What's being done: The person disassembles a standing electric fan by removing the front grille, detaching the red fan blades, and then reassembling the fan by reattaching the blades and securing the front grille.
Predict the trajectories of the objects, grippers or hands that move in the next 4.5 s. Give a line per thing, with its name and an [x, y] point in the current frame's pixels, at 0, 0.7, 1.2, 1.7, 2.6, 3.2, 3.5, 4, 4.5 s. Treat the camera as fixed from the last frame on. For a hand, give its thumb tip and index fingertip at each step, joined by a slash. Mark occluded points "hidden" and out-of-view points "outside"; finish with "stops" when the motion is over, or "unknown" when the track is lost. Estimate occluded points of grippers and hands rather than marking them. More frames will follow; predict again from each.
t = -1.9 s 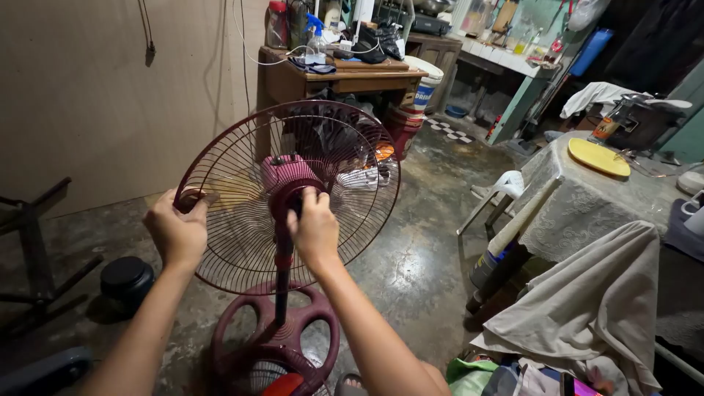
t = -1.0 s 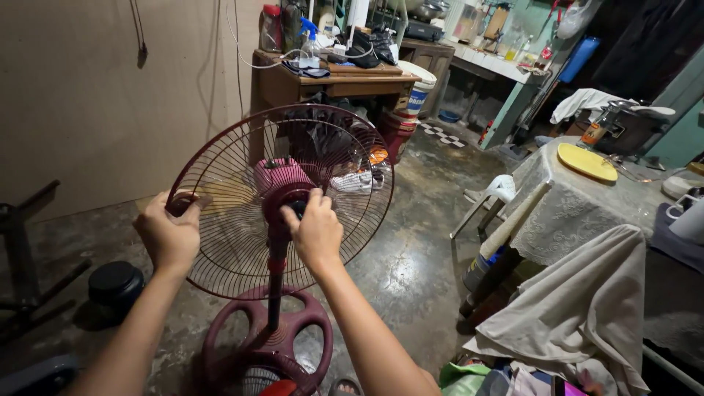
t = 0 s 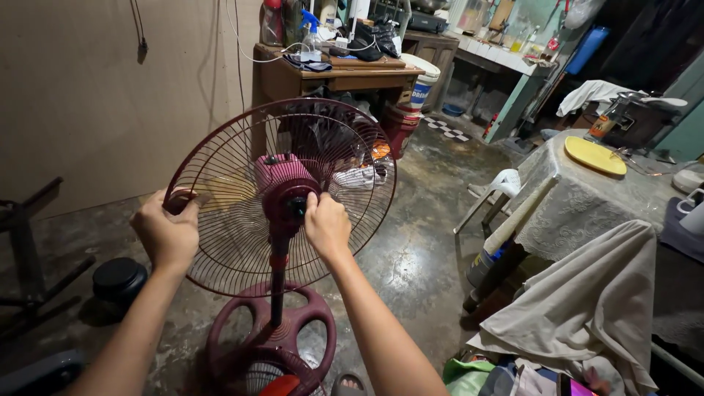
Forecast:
small maroon blade cap: [178, 201] [179, 201] [178, 200] [180, 201] [176, 212] [180, 218] stops
left hand: [207, 194]/[192, 195] [206, 193]/[189, 197] [206, 193]/[191, 195] [208, 193]/[190, 198] [205, 207]/[192, 201] [203, 211]/[198, 209] stops
right hand: [309, 192]/[318, 203] [286, 224]/[302, 190] [288, 227]/[294, 190] [286, 203]/[313, 199] [297, 194]/[310, 205] [305, 193]/[312, 222] stops

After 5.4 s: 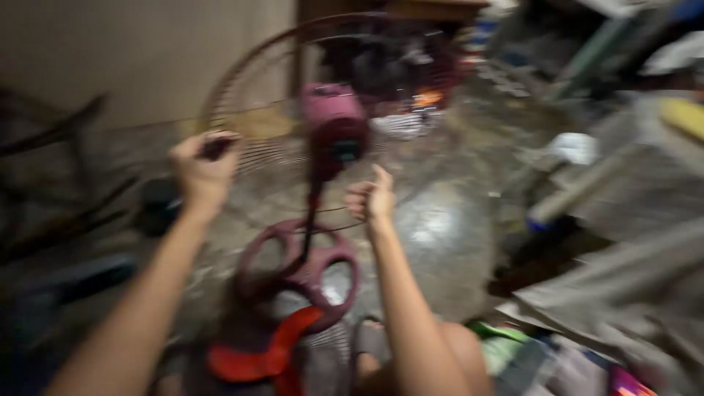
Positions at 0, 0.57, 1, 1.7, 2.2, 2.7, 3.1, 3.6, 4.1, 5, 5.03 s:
red three-blade fan propeller: [273, 361] [285, 358] [278, 362] [315, 294] [312, 299] [328, 297] [428, 202] [357, 179] stops
left hand: [237, 141]/[230, 137] [187, 293]/[183, 252] [218, 282]/[211, 246] [274, 274]/[270, 263] [269, 276]/[257, 210] [288, 274]/[287, 238] [311, 214]/[309, 200] [316, 248]/[307, 211] [307, 239]/[301, 235] [310, 244]/[299, 238] [310, 243]/[300, 237]
right hand: [378, 167]/[353, 190] [286, 372]/[295, 339] [268, 362]/[273, 331] [308, 323]/[311, 285] [308, 305]/[314, 281] [353, 320]/[328, 278] [456, 214]/[438, 189] [351, 194]/[381, 177] [338, 189]/[369, 172] [348, 193]/[378, 177] [347, 193]/[377, 176]

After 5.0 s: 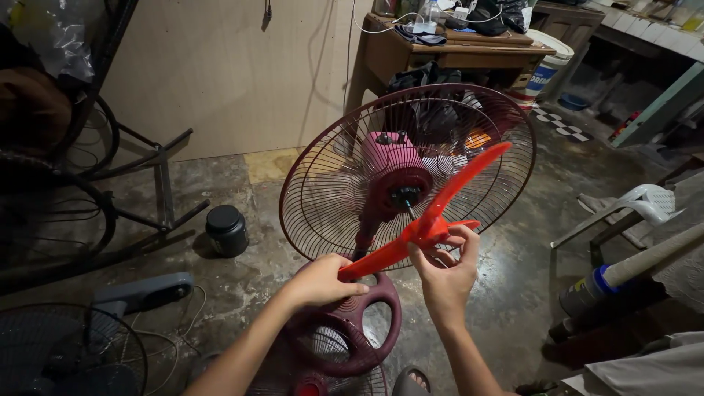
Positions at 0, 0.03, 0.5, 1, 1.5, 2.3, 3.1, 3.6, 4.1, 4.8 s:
red three-blade fan propeller: [427, 231] [427, 231] [426, 234] [428, 231] [428, 232] [421, 231] [438, 227] [442, 227] [431, 226] [425, 218]
left hand: [365, 293]/[352, 283] [364, 292]/[353, 283] [358, 279]/[354, 272] [362, 309]/[350, 295] [356, 290]/[352, 277] [350, 289]/[348, 279] [359, 295]/[360, 275] [362, 304]/[368, 284] [342, 259]/[346, 263] [354, 275]/[355, 268]
right hand: [413, 245]/[447, 230] [412, 244]/[446, 230] [411, 244]/[444, 231] [417, 246]/[446, 225] [412, 243]/[444, 227] [404, 244]/[437, 226] [427, 241]/[459, 221] [433, 244]/[463, 218] [417, 237]/[454, 207] [414, 234]/[441, 200]

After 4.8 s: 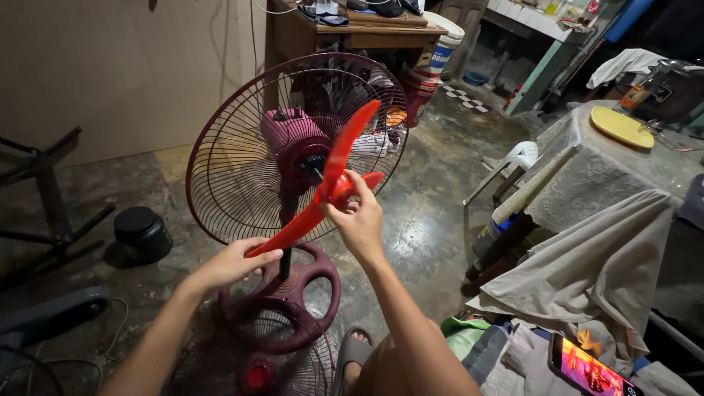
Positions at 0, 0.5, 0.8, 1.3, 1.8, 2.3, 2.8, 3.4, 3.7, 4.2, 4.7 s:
red three-blade fan propeller: [336, 190] [336, 189] [334, 185] [325, 184] [327, 185] [320, 194] [334, 208] [352, 204] [295, 229] [290, 223] [337, 233]
small maroon blade cap: hidden hidden [226, 237] [217, 207] [215, 208] [201, 209] [201, 201] [167, 224] hidden hidden hidden
left hand: [278, 255]/[281, 250] [273, 251]/[273, 239] [256, 241]/[241, 234] [228, 220]/[230, 206] [222, 226]/[230, 196] [214, 230]/[232, 189] [216, 213]/[224, 188] [198, 222]/[195, 219] [293, 262]/[298, 214] [303, 245]/[291, 197] [319, 290]/[306, 200]
right hand: [325, 205]/[345, 171] [322, 201]/[348, 168] [318, 199]/[345, 163] [307, 198]/[336, 161] [308, 197]/[336, 159] [304, 207]/[332, 172] [318, 220]/[344, 187] [337, 215]/[364, 182] [282, 254]/[303, 190] [308, 236]/[306, 210] [368, 253]/[320, 207]

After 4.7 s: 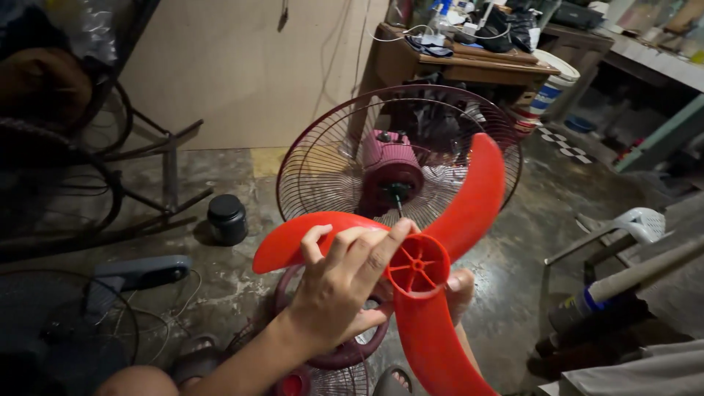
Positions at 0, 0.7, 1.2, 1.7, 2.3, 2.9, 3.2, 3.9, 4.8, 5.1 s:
maroon standing fan: [386, 189] [386, 189] [386, 189] [386, 189] [386, 189] [386, 189] [386, 189] [386, 189] [399, 189] [404, 187]
red three-blade fan propeller: [419, 265] [426, 281] [380, 237] [395, 252] [438, 209] [568, 311] [557, 323] [452, 242] stops
left hand: [387, 317]/[401, 227] [396, 292]/[419, 266] [367, 261]/[367, 239] [388, 242]/[399, 239] [347, 194]/[376, 190] [346, 255]/[366, 246] [334, 244]/[351, 235] [390, 212]/[391, 222] [392, 213]/[400, 218] [388, 214]/[394, 219]
right hand: [448, 294]/[404, 233] [470, 293]/[414, 233] [424, 244]/[415, 249] [394, 281]/[406, 220] [441, 216]/[454, 207] [616, 314]/[532, 284] [606, 326]/[520, 295] [451, 254]/[463, 233] [445, 260]/[463, 244] [446, 260]/[462, 243]

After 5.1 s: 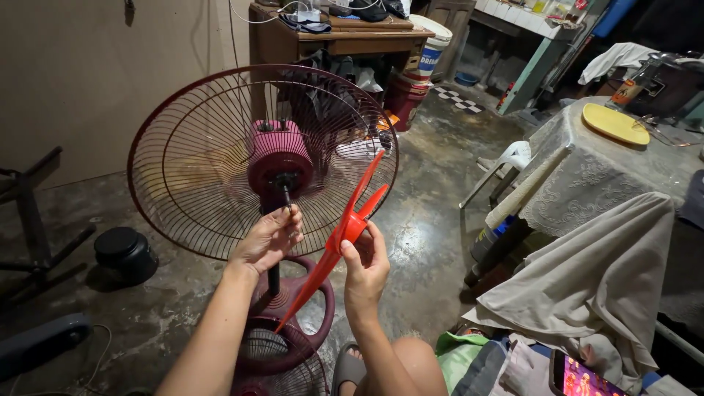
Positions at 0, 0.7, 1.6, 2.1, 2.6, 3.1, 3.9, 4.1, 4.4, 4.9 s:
red three-blade fan propeller: [350, 228] [340, 229] [338, 230] [339, 230] [300, 221] [290, 214] [290, 207] stops
left hand: [286, 210]/[294, 213] [284, 210]/[296, 212] [285, 209]/[294, 213] [282, 212]/[298, 214] [189, 217]/[189, 217] [191, 231]/[175, 200] [190, 235]/[192, 202] stops
right hand: [346, 243]/[362, 219] [337, 246]/[357, 220] [335, 246]/[356, 221] [338, 247]/[359, 224] [285, 235]/[321, 210] [273, 228]/[307, 208] [273, 219]/[304, 203] stops

